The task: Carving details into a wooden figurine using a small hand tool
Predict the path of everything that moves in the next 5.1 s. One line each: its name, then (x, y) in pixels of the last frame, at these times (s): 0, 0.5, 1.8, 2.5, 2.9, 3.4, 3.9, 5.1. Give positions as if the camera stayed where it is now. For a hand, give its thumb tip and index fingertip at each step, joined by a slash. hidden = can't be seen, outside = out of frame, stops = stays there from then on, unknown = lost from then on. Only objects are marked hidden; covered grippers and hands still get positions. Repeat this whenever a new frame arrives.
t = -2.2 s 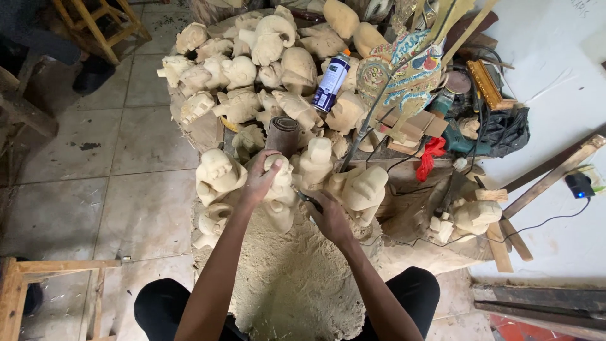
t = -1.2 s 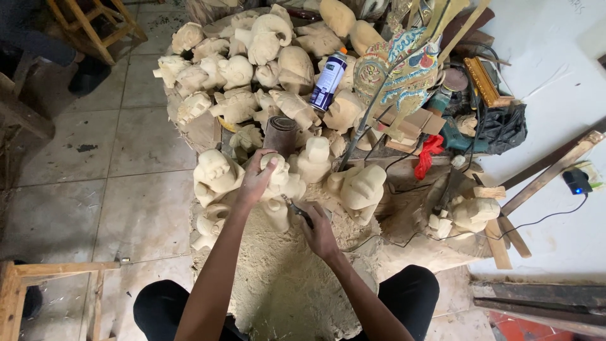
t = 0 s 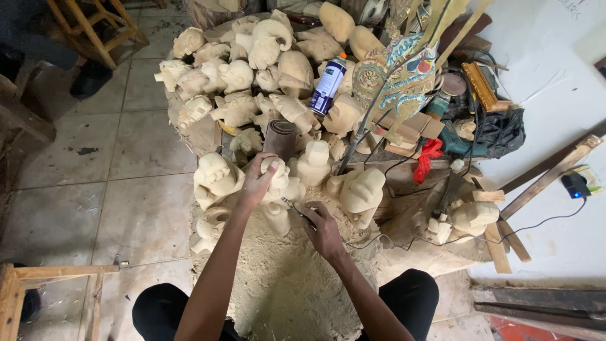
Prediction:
small black corded rotary carving tool: (304, 216) (302, 214) (300, 213) (301, 211) (306, 216) (305, 222) (318, 214) (306, 219)
left hand: (275, 162)/(275, 156) (275, 163)/(276, 157) (276, 163)/(275, 157) (275, 162)/(274, 156) (275, 163)/(275, 157) (273, 161)/(273, 156) (286, 180)/(274, 160) (299, 179)/(297, 168)
right hand: (303, 219)/(299, 211) (303, 216)/(298, 211) (301, 215)/(295, 207) (300, 216)/(298, 210) (306, 221)/(300, 211) (302, 226)/(300, 217) (313, 217)/(314, 209) (298, 224)/(300, 222)

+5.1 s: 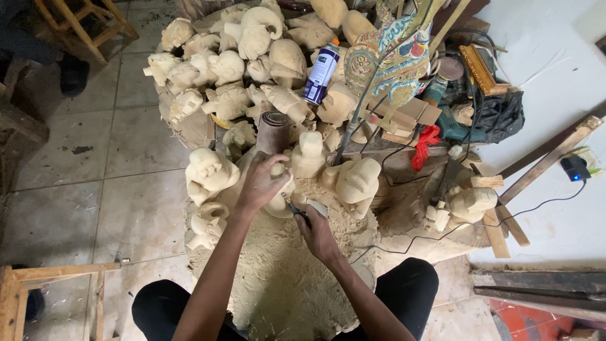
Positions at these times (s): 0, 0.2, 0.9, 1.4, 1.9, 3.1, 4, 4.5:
pale wooden puppet head figurine: (278, 189) (282, 189) (276, 188) (264, 183) stops
left hand: (292, 172)/(290, 161) (297, 176)/(299, 168) (283, 176)/(284, 172) (264, 175)/(263, 172) (269, 172)/(267, 169) stops

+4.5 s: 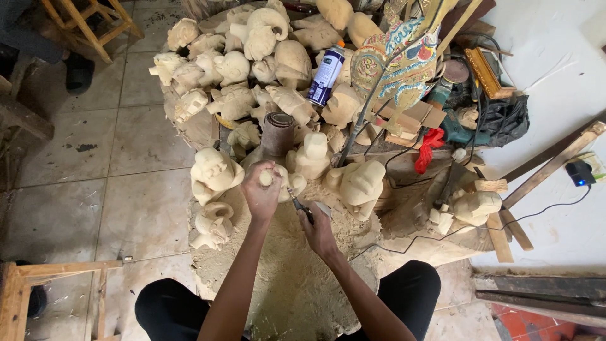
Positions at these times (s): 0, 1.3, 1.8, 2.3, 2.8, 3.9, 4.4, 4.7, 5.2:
left hand: (276, 170)/(274, 166) (281, 172)/(279, 167) (279, 163)/(283, 161) (281, 165)/(284, 163) (281, 168)/(284, 167) stops
right hand: (300, 212)/(298, 206) (299, 209)/(297, 212) (297, 206)/(294, 206) (304, 207)/(302, 202) (305, 206)/(302, 204) (299, 211)/(296, 202) (300, 211)/(296, 204) (303, 212)/(300, 207) (301, 212)/(309, 217)

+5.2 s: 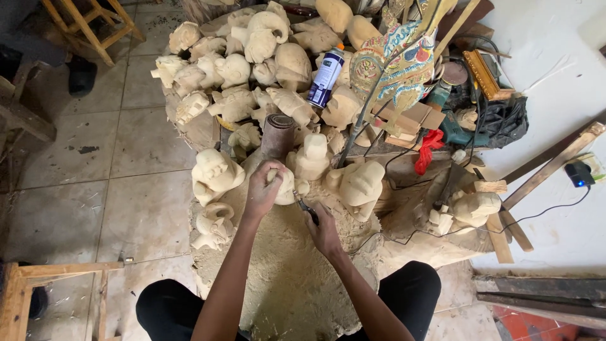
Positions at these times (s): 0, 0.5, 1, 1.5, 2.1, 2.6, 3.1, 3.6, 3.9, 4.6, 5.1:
left hand: (279, 174)/(285, 171) (279, 174)/(283, 171) (280, 175)/(285, 172) (290, 180)/(286, 172) stops
right hand: (301, 212)/(309, 218) (301, 212)/(302, 210) (302, 214)/(304, 213) (304, 212)/(304, 204) (301, 215)/(299, 212) (300, 218)/(303, 220) (301, 212)/(304, 213) (300, 217)/(301, 217) stops

